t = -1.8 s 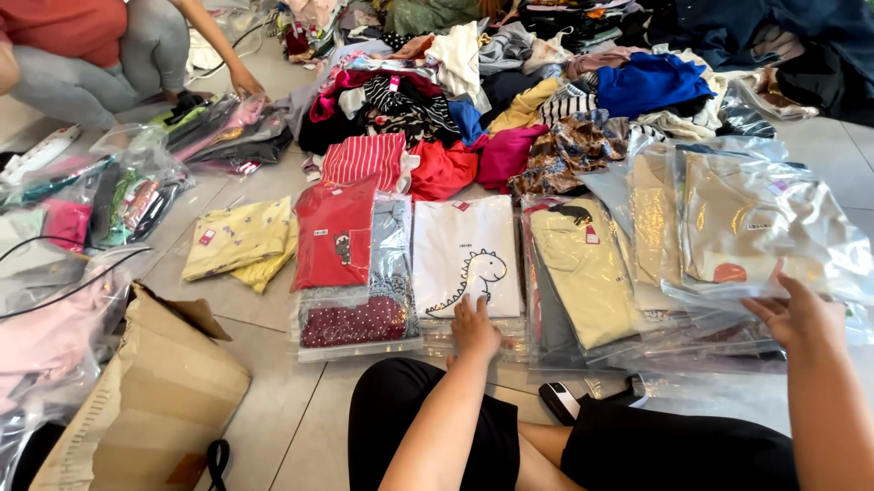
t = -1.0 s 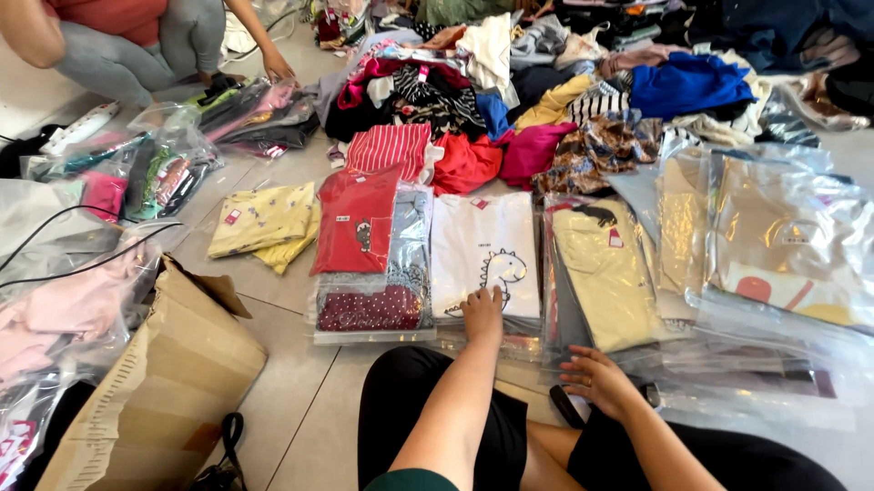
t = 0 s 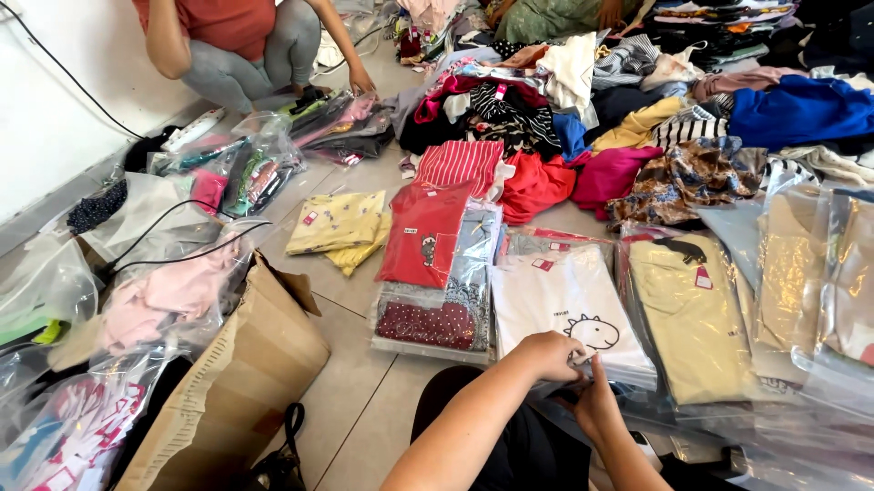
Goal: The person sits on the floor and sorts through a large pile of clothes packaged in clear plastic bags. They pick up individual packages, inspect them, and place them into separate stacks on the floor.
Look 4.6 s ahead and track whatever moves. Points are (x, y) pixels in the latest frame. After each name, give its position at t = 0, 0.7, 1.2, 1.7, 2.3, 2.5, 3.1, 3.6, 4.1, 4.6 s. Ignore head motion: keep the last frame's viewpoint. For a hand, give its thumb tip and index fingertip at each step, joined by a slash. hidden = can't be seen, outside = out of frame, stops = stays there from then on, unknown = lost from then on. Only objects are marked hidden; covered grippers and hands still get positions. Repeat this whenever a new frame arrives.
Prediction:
bagged stack topped by white dinosaur shirt: (565, 316) (572, 319) (581, 324) (581, 323) (568, 329) (579, 332) (617, 362) outside outside outside
left hand: (578, 381)/(579, 355) (578, 371)/(570, 353) (597, 401)/(595, 360) (599, 361)/(592, 342) (566, 359)/(586, 348) (569, 334)/(579, 323) (527, 288)/(532, 285) (512, 282)/(523, 282) (518, 286)/(527, 288) (528, 290)/(531, 291)
right hand: (600, 358)/(568, 363) (593, 382)/(584, 378) (616, 392)/(612, 384) (626, 402)/(614, 386) (594, 379)/(590, 378) (605, 375)/(603, 373) (658, 362)/(657, 357) outside outside outside

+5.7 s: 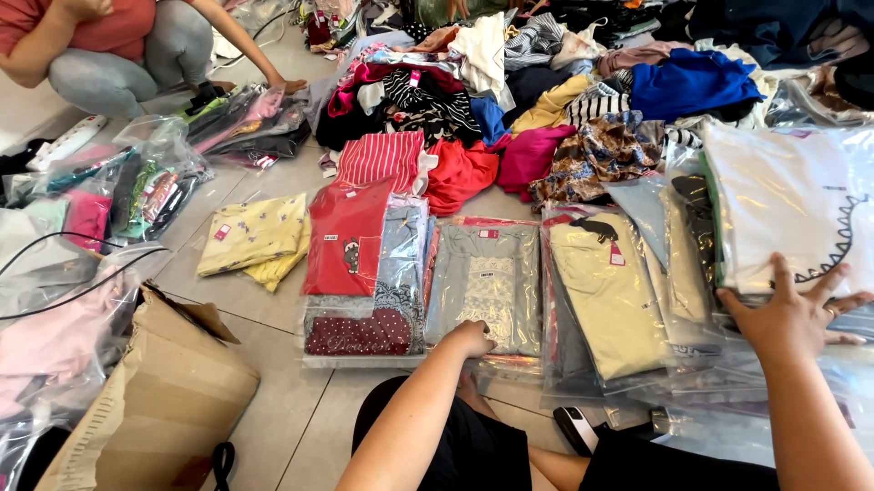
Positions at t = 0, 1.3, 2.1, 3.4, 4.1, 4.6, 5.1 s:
bagged stack topped by white dinosaur shirt: (795, 211) (798, 230) stops
bagged stack topped by gray lace shirt: (486, 291) (486, 291) (486, 291) (486, 291) (488, 298) (484, 316) (483, 317)
left hand: (493, 345)/(484, 330) (482, 355)/(512, 327) (486, 359)/(519, 329) (496, 356)/(525, 330) (488, 346)/(507, 333) (472, 353)/(494, 334) (476, 357)/(484, 345)
right hand: (723, 295)/(787, 261) (562, 430)/(555, 428) (560, 430)/(561, 424) (555, 428)/(557, 418) (556, 425)/(560, 415) (551, 418)/(555, 405) (519, 415)/(526, 388)

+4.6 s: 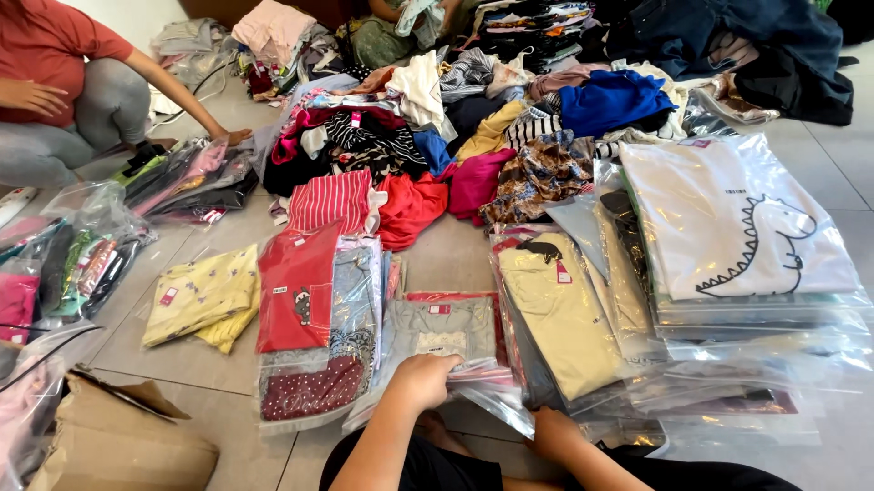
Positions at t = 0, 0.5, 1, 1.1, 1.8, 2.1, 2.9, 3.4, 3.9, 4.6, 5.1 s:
bagged stack topped by gray lace shirt: (444, 349) (444, 350) (449, 354) (449, 354) (452, 358) (456, 358) (449, 344) (464, 364) (462, 374) (481, 397) (615, 338)
left hand: (436, 391)/(456, 367) (441, 394)/(448, 379) (476, 450)/(480, 407) (481, 457)/(480, 406) (491, 415)/(483, 376) (495, 409)/(486, 367) (463, 379)/(464, 377) (495, 436)/(492, 419) (498, 403)/(492, 373) (393, 314)/(393, 306) (405, 318)/(406, 313)
right hand: (529, 441)/(532, 426) (495, 446)/(499, 414) (507, 408)/(477, 418) (514, 404)/(482, 417) (503, 423)/(491, 422) (513, 409)/(508, 407) (531, 376)/(484, 390) (509, 407)/(490, 424) (501, 422)/(494, 421) (519, 414)/(504, 411) (677, 336)/(654, 313)

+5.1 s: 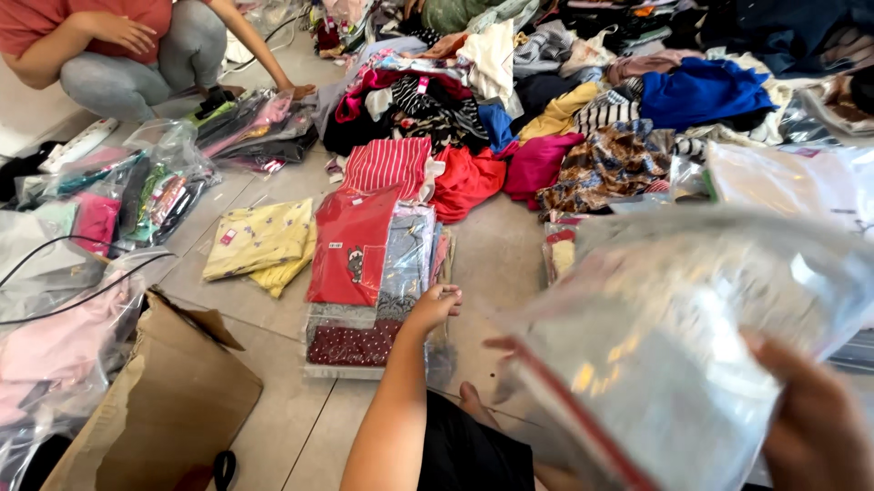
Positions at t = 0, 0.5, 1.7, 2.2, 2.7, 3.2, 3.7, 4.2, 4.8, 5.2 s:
bagged stack topped by gray lace shirt: (690, 348) outside (811, 222) (784, 236) (791, 239) stops
bagged red shirt: (351, 247) (351, 247) (351, 247) (351, 247) (351, 247) (351, 247) (351, 247) (350, 245) (492, 324) (499, 335)
bagged gray and maroon dotted garment: (376, 307) (376, 307) (376, 307) (376, 307) (376, 307) (376, 307) (376, 307) (376, 307) (376, 307) (409, 326)
left hand: (456, 296)/(457, 291) (465, 307)/(467, 297) (479, 324)/(472, 313) (481, 328)/(474, 316) (485, 331)/(478, 318) (485, 328)/(478, 315) (420, 276)/(409, 255) (378, 304)/(360, 274) (520, 337)/(509, 329) (403, 308)/(385, 295)
right hand: (764, 357)/(737, 329) outside (849, 333)/(827, 318) (835, 334)/(829, 302) (858, 330)/(844, 306) (809, 352)/(810, 356) (582, 368)/(578, 351) (543, 405)/(538, 395) (548, 409)/(544, 399) (541, 406)/(549, 393)

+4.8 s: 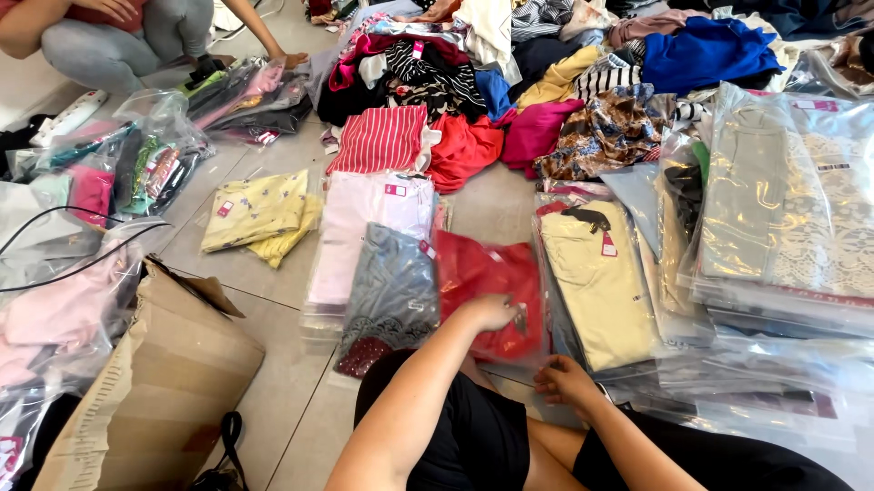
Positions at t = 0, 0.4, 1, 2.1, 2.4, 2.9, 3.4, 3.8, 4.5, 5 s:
bagged red shirt: (489, 293) (497, 304) (477, 235) (477, 235) (477, 235) (477, 235) (477, 235) hidden hidden hidden
bagged gray and maroon dotted garment: (388, 300) (405, 295) (404, 295) (502, 297) (488, 299) (495, 298) (495, 298) (495, 298) hidden hidden
bagged pale pink shirt: (362, 225) (362, 225) (362, 225) (362, 225) (362, 225) (362, 225) (387, 250) (467, 281) (501, 361) (501, 361)
left hand: (516, 304)/(506, 297) (400, 279)/(382, 267) (397, 292)/(366, 291) (462, 270)/(425, 244) (438, 276)/(408, 248) (414, 288)/(381, 250) (404, 274)/(389, 247) (485, 293)/(475, 275) (427, 291)/(389, 267) (421, 292)/(390, 264)
right hand: (544, 373)/(541, 363) (537, 370)/(546, 358) (549, 366)/(555, 354) (522, 398)/(514, 379) (525, 381)/(530, 384) (541, 387)/(535, 365) (539, 398)/(528, 372) (537, 388)/(530, 373) (543, 399)/(520, 384) (532, 389)/(523, 368)

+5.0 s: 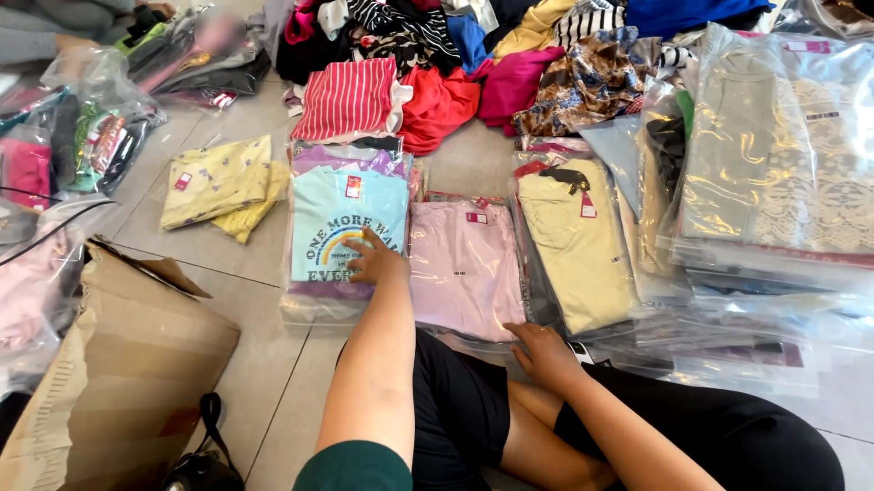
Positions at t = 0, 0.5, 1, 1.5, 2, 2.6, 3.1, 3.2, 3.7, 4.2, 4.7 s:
bagged mint rainbow T-shirt: (348, 228) (461, 245) (526, 261) stops
bagged purple shirt: (330, 291) (330, 291) (330, 291) (355, 230) (373, 217) (462, 261) (462, 263) (462, 263) (471, 269) stops
bagged black rhinestone shirt: hidden hidden hidden hidden (314, 242) (314, 242) (314, 242) (314, 242) (314, 242) (314, 242) (349, 177)
left hand: (399, 255)/(365, 228) (499, 256)/(477, 246) (357, 232)/(334, 231) (380, 279)/(333, 253) (360, 241)/(358, 227) (426, 290)/(430, 282) (440, 299)/(426, 284) (446, 298)/(430, 282) (425, 225)/(397, 219) (415, 253)/(357, 215) (374, 232)/(359, 221)
right hand: (514, 350)/(505, 329) (518, 345)/(511, 324) (514, 343)/(529, 303) (537, 327)/(552, 304) (541, 330)/(546, 312) (541, 333)/(541, 313) (530, 342)/(528, 338) (528, 341)/(530, 339) (517, 358)/(516, 336) (528, 343)/(520, 326) (528, 342)/(520, 329)

